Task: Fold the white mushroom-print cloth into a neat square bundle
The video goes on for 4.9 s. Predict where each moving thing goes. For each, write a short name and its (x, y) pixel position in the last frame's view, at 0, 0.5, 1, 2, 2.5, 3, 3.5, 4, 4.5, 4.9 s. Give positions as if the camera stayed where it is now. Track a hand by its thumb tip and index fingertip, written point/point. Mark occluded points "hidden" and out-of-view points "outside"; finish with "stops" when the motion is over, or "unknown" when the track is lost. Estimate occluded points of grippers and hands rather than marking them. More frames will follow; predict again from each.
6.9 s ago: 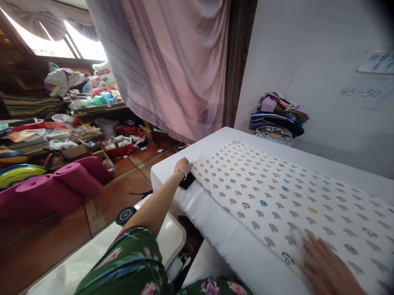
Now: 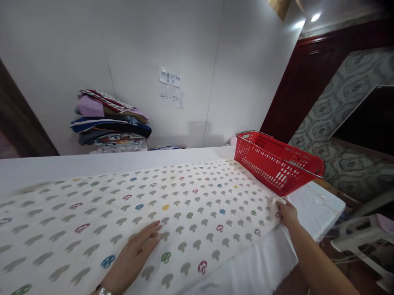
white mushroom-print cloth: hidden (129, 229) (98, 255) (53, 282) (75, 268) (106, 252) (80, 266) (83, 266) stops
left hand: (158, 236)/(161, 227) (180, 210)/(184, 212) (108, 242)/(139, 233) (124, 293)/(135, 248) outside/(139, 254) unknown

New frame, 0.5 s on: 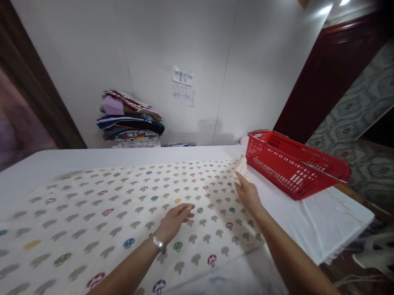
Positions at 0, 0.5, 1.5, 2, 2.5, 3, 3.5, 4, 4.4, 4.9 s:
white mushroom-print cloth: (145, 217) (120, 237) (86, 255) (101, 246) (124, 236) (105, 245) (107, 245) stops
left hand: (191, 204)/(194, 206) (128, 226)/(154, 222) (141, 272)/(150, 234) (139, 275)/(154, 240) unknown
right hand: (237, 185)/(236, 174) (149, 261)/(135, 243) unknown

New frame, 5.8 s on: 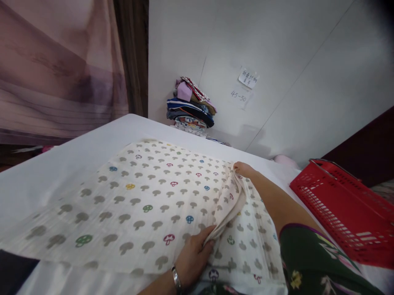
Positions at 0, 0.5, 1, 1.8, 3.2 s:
white mushroom-print cloth: (171, 208) (203, 205) (195, 200) (155, 202) (168, 197)
left hand: (212, 244)/(220, 228) (207, 245)/(215, 239) (105, 237)/(122, 218) (19, 235)/(31, 234) (64, 200)/(57, 197)
right hand: (238, 172)/(234, 171) (253, 161)/(248, 160) (208, 123)/(206, 124) (146, 143)/(148, 138) (125, 168)/(129, 157)

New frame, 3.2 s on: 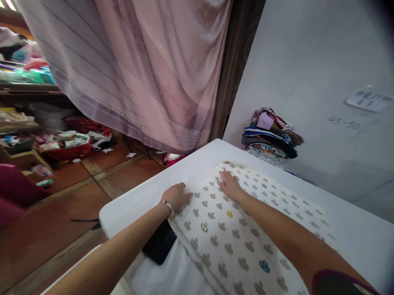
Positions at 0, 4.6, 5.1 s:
left hand: (191, 194)/(186, 189) (289, 260)/(278, 232) (308, 217)/(303, 206)
right hand: (220, 181)/(221, 172) outside outside

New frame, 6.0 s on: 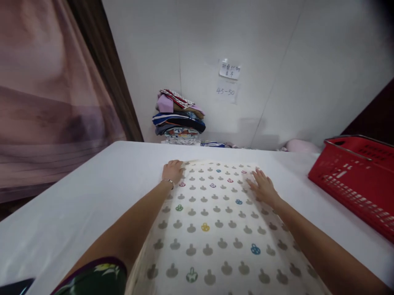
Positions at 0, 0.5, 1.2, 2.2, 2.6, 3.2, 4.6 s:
white mushroom-print cloth: (222, 225) (222, 225) (222, 230) (242, 228) (244, 229) stops
left hand: (183, 169)/(185, 166) (178, 165)/(175, 163) (191, 182)/(191, 179) (197, 190)/(200, 185) (201, 195)/(203, 191) (199, 190)/(200, 193) (199, 194)/(202, 184)
right hand: (252, 182)/(254, 174) (256, 168)/(256, 167) (226, 180)/(223, 181) (206, 196)/(206, 194) stops

